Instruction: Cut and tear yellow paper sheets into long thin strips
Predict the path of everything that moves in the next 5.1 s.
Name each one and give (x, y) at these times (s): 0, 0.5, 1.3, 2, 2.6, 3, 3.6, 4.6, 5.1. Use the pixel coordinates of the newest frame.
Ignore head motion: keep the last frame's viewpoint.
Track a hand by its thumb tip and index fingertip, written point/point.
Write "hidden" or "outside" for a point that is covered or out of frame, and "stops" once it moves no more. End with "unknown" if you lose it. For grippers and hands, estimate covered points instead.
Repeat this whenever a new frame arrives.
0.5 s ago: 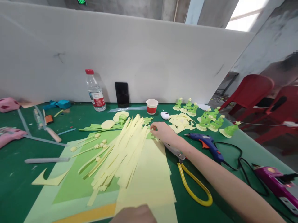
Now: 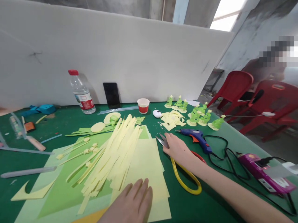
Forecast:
pale yellow paper sheet: (145, 172) (146, 167) (145, 137) (152, 125) (155, 157) (143, 156) (147, 159) (145, 160) (148, 149)
right hand: (163, 144)/(165, 141) (168, 154)/(154, 145) (177, 125)/(171, 126) (175, 129)/(176, 116) (157, 130)/(165, 133) (152, 137)/(156, 143) (155, 134)/(157, 147) (155, 135)/(166, 158) (164, 114)/(168, 131)

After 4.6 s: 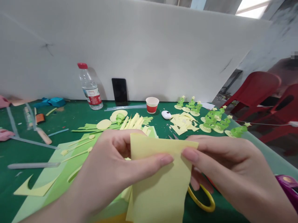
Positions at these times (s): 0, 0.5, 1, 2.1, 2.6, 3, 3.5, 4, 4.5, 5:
pale yellow paper sheet: (161, 185) (162, 164) (149, 173) (157, 207) (138, 210) (147, 214) (149, 213) (143, 213) (143, 199) (151, 199)
left hand: (173, 169)/(163, 169) (165, 142)/(161, 152) (155, 142)/(147, 152) (164, 183)/(143, 189) (138, 189)/(118, 197) (152, 188)/(132, 197) (155, 189)/(133, 197) (142, 197)/(121, 200) (141, 183)/(123, 191) (159, 161)/(140, 177)
right hand: (176, 150)/(193, 189) (187, 121)/(192, 146) (178, 140)/(181, 146) (165, 179)/(162, 191) (191, 167)/(198, 178) (159, 171)/(156, 182) (157, 184)/(153, 188) (175, 178)/(181, 185) (172, 153)/(180, 158) (154, 151)/(170, 161)

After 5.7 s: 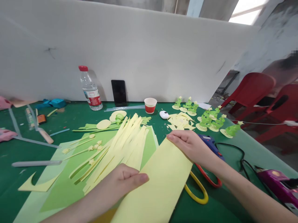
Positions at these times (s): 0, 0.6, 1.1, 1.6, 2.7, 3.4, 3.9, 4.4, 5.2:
pale yellow paper sheet: (155, 185) (151, 204) (169, 186) (161, 188) (163, 173) (163, 167) (159, 172) (168, 160) (157, 160)
left hand: (152, 175)/(133, 197) (146, 195)/(118, 200) (119, 155)/(131, 157) (154, 172)/(158, 179) (144, 152)/(147, 151) (137, 150)/(140, 156) (154, 165)/(157, 167) (134, 134)/(134, 139) (145, 167)/(152, 160)
right hand: (167, 133)/(177, 146) (158, 178)/(159, 176) (169, 172)/(186, 186) (163, 172)/(173, 192) (169, 161)/(171, 178) unknown

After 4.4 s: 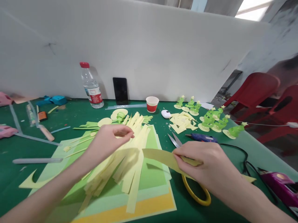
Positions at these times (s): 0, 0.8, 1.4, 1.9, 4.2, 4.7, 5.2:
pale yellow paper sheet: (171, 161) (161, 162) (149, 155) (158, 181) (134, 149) (134, 150) (148, 147)
left hand: (136, 133)/(137, 139) (149, 169)/(155, 160) (138, 147)/(139, 158) (155, 172)/(159, 182) (122, 133)/(123, 142) (125, 135)/(126, 144) unknown
right hand: (178, 151)/(174, 163) (169, 152)/(165, 159) (178, 135)/(173, 134) (162, 162)/(159, 173) unknown

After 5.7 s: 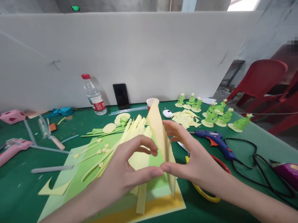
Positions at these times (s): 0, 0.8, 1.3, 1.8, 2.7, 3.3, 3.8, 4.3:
pale yellow paper sheet: (162, 142) (154, 159) (147, 154) (153, 150) (169, 144) (168, 168) (164, 187) (165, 195)
left hand: (163, 166)/(158, 153) (137, 137)/(135, 150) (134, 135)/(143, 125) (162, 159)/(158, 121) (163, 176)/(156, 123) (162, 174)/(159, 173) (167, 182)/(160, 186) (164, 169)/(145, 188)
right hand: (153, 169)/(159, 124) (176, 137)/(168, 137) (170, 142)/(153, 136) (195, 144)/(163, 151) (184, 147)/(178, 156) (179, 157)/(183, 156) (169, 166)/(172, 173) (162, 164)/(165, 171)

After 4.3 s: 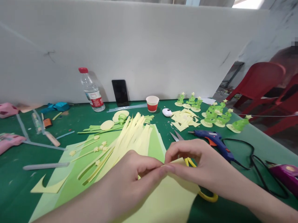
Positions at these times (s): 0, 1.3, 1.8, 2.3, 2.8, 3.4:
pale yellow paper sheet: (165, 197) (173, 170) (171, 172) (173, 157) (171, 176) (177, 157)
left hand: (164, 170)/(144, 190) (148, 157)/(144, 171) (164, 158)/(169, 163) (141, 139)/(144, 146) (165, 160)/(168, 169) (142, 137)/(144, 143)
right hand: (163, 165)/(166, 172) (178, 150)/(178, 161) (171, 158)/(168, 168) (184, 148)/(183, 161) (174, 163)/(171, 175) (186, 148)/(183, 159)

